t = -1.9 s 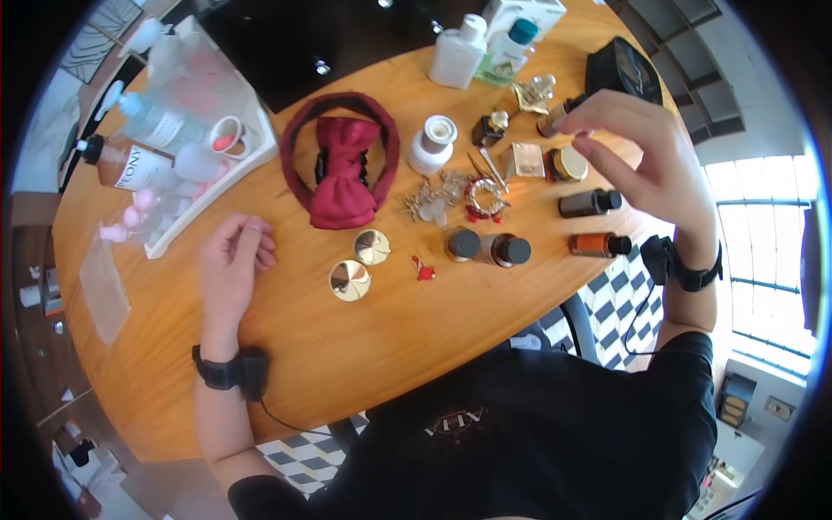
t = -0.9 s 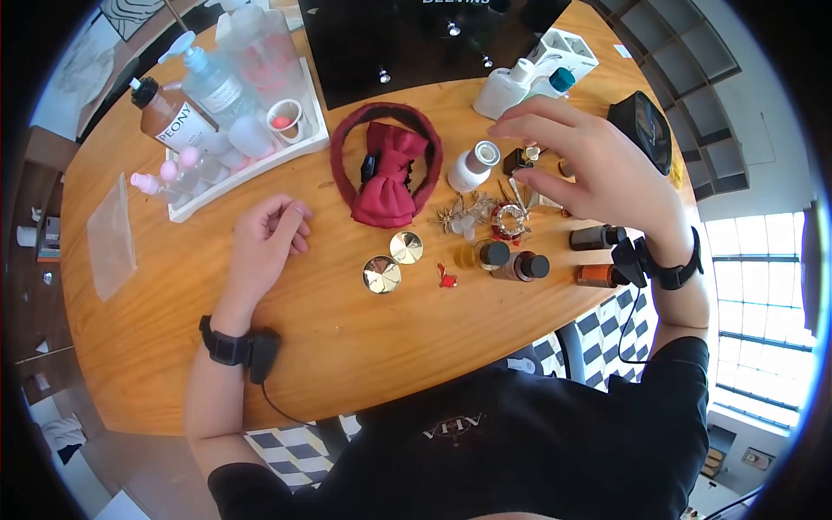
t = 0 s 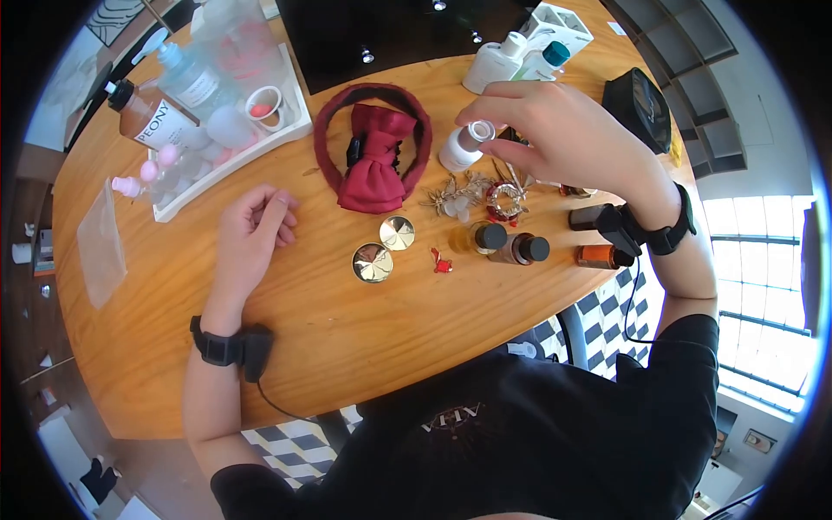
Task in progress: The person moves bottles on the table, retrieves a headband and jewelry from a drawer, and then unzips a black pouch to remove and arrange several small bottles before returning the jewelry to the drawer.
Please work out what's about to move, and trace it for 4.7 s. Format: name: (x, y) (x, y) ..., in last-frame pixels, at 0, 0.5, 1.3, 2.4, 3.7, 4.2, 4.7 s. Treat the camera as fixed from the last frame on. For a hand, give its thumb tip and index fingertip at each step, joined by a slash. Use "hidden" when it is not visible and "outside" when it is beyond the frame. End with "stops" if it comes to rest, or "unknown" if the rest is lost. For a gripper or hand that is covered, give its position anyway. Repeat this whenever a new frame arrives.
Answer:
white round bottle with silver cap: (467, 144) (477, 123) hidden hidden outside stops
gold perfume bottle: (558, 113) (558, 113) (558, 113) (558, 113) (578, 30) outside outside
right hand: (487, 145)/(474, 125) (510, 119)/(490, 90) unknown

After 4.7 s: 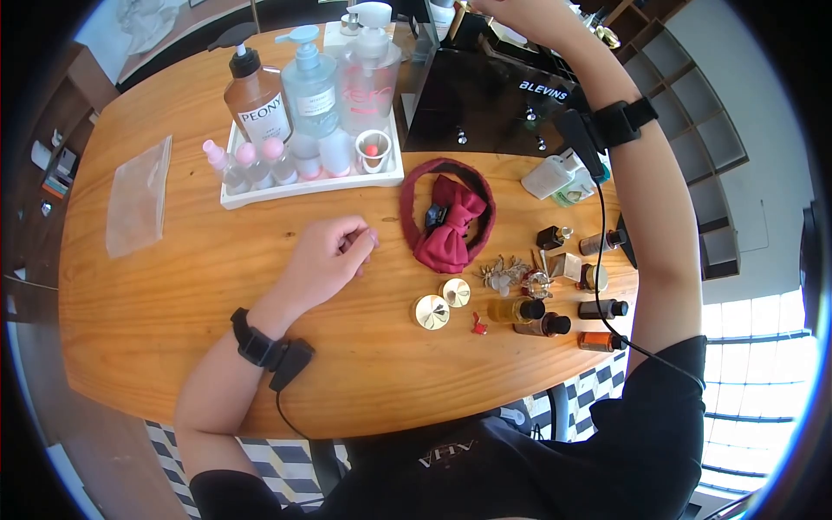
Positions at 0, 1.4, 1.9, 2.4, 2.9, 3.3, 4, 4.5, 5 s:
square glass bottle with pink cap: (566, 266) (566, 266) (566, 266) (566, 266) (566, 266) (567, 266) (574, 265) (603, 223) (516, 38)
right hand: (481, 0)/outside (628, 168)/(625, 156) (616, 238)/(615, 234) (635, 246)/(632, 241) (594, 273)/(593, 256) (583, 280)/(581, 258) (589, 272)/(591, 262) (627, 241)/(625, 213) (546, 44)/(539, 29)

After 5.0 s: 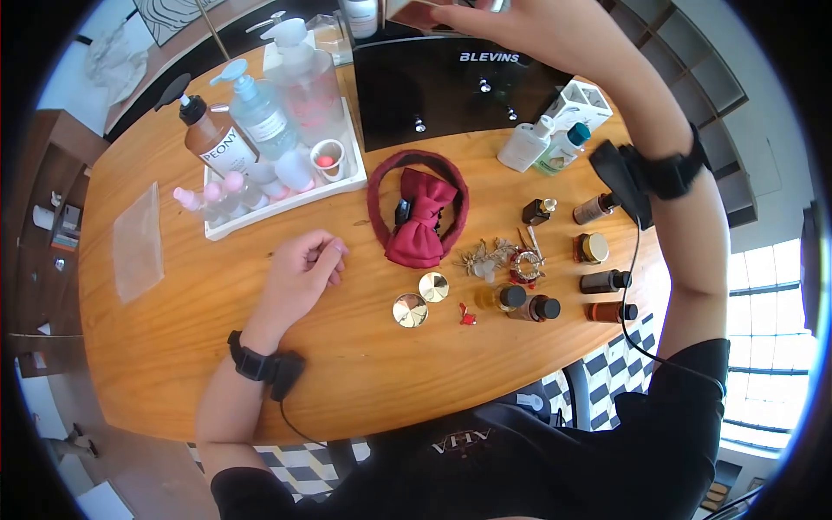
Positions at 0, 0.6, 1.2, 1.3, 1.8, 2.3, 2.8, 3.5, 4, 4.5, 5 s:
dark bottle with black cap: (605, 282) (605, 282) (605, 282) (605, 282) (605, 281) (630, 243) stops
orange bottle with black cap: (611, 312) (611, 312) (611, 312) (611, 312) (615, 304) (638, 262) stops
amber jar with gold lid: (590, 248) (590, 248) (590, 248) (590, 248) (590, 248) (590, 248) (590, 248) (586, 274) (450, 14) (406, 15) hidden
right hand: (447, 8)/outside (375, 25)/(381, 12) (641, 245)/(642, 224) (638, 285)/(653, 245) (586, 292)/(605, 284) (613, 252)/(625, 249) (592, 276)/(614, 248) (586, 282)/(595, 254) (468, 24)/outside (392, 30)/(402, 11) (393, 8)/(414, 11)

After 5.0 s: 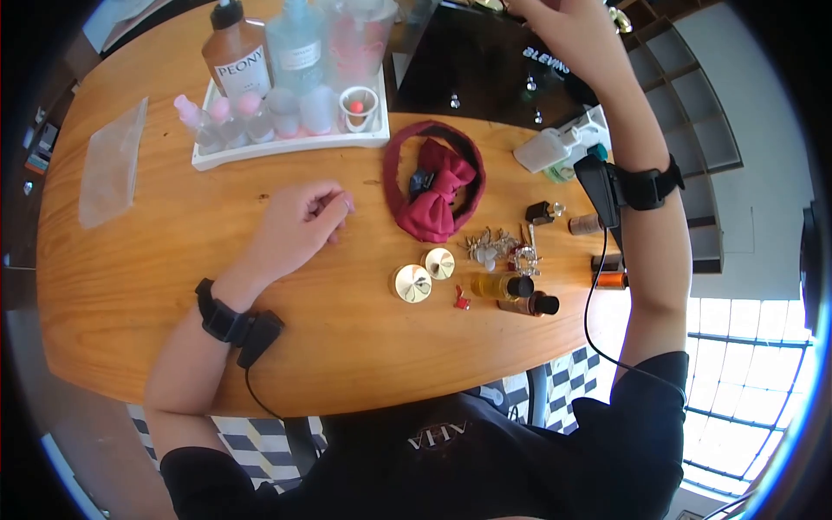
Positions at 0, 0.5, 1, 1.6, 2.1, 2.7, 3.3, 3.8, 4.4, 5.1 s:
larger gold-lidded jar: (412, 283) (412, 283) (412, 283) (412, 283) (414, 274) (587, 56) (560, 22) hidden hidden (539, 34)
smaller gold-lidded jar: (438, 264) (438, 264) (438, 264) (438, 264) (438, 264) (438, 264) (438, 264) (438, 264) (440, 263) (555, 23)
left hand: (346, 200)/(347, 214) (346, 197)/(346, 213) (341, 189)/(341, 204) (401, 256)/(389, 237) (417, 290)/(428, 254) (586, 68)/(593, 35) (561, 40)/(556, 25) (570, 57)/(566, 38) (443, 285)/(462, 255) (565, 32)/(559, 7)
right hand: outside (579, 185)/(573, 178) (560, 208)/(550, 206) (588, 206)/(574, 199) (590, 202)/(582, 197) (561, 211)/(563, 204) stops

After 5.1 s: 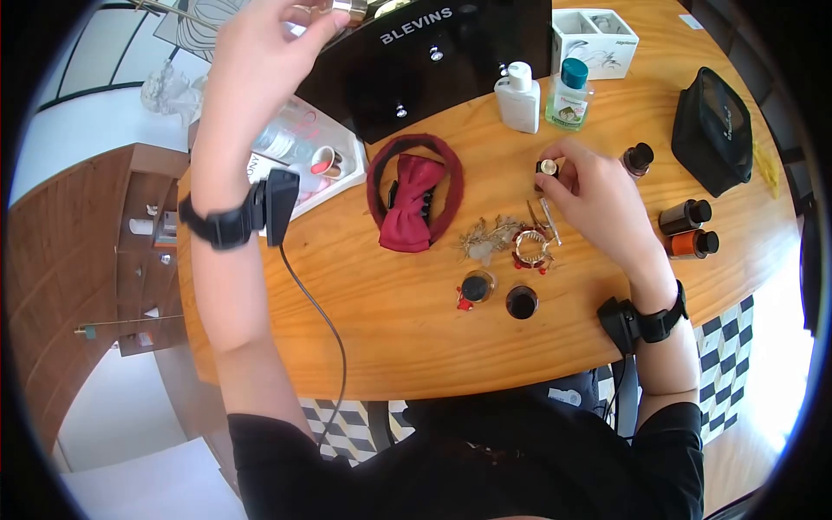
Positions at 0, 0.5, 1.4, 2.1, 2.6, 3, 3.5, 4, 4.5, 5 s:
smaller gold-lidded jar: (346, 10) (349, 8) (357, 15) (355, 16) (355, 24) stops
small dark dropper bottle: (546, 170) (546, 170) (545, 170) (544, 171) (543, 171) (536, 156) (538, 152) (303, 12) (322, 33) hidden
left hand: (337, 20)/outside (355, 19)/(346, 14) (358, 16)/(349, 17) (362, 26)/(357, 12) (357, 24)/(357, 18) (430, 112)/(436, 83) (524, 172)/(540, 125) (314, 24)/(302, 1) (328, 38)/(324, 24) (319, 35)/(318, 31)
right hand: (548, 178)/(553, 166) (545, 180)/(552, 165) (543, 179)/(550, 165) (541, 179)/(549, 162) (540, 179)/(549, 163) (542, 161)/(551, 150) (541, 167)/(550, 137) (546, 173)/(544, 144) (547, 171)/(541, 150) (543, 169)/(537, 152)

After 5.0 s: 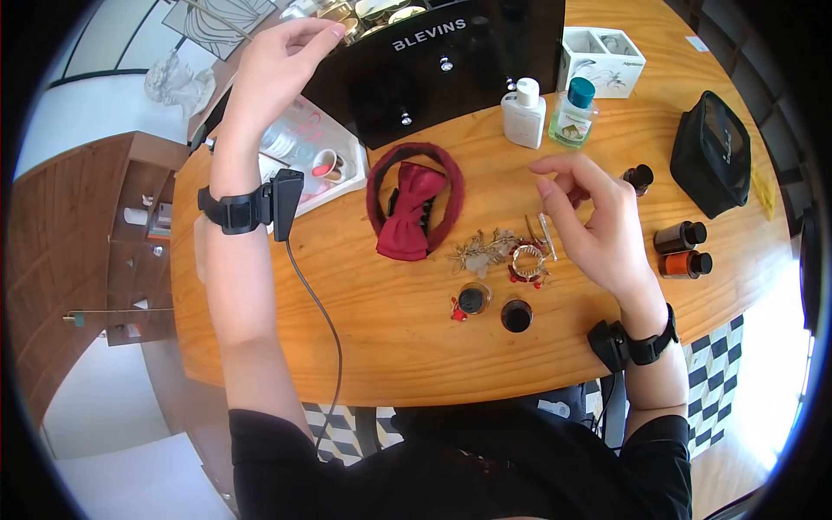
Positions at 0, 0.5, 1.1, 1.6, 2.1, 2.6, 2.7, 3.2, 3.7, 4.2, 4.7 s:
green bottle with teal cap: (573, 113) (573, 113) (573, 113) (573, 113) (573, 113) (571, 122) (575, 118) (619, 31) (606, 40) (579, 39) hidden
white flat lotion bottle: (524, 114) (524, 114) (524, 114) (524, 114) (524, 114) (524, 114) (524, 114) (524, 114) (524, 114) (523, 117) (596, 45)
left hand: (331, 37)/(330, 32) (352, 180)/(356, 162) (359, 218)/(356, 239) (359, 218)/(358, 238) (359, 220)/(358, 241) stops
right hand: (545, 187)/(541, 170) (543, 183)/(540, 171) (530, 199)/(531, 190) (528, 211)/(529, 197) (562, 152)/(557, 124) (577, 120)/(578, 94) (586, 108)/(589, 84) (631, 28)/(628, 5) (609, 37)/(607, 12) (522, 104)/(515, 79) (605, 18)/outside

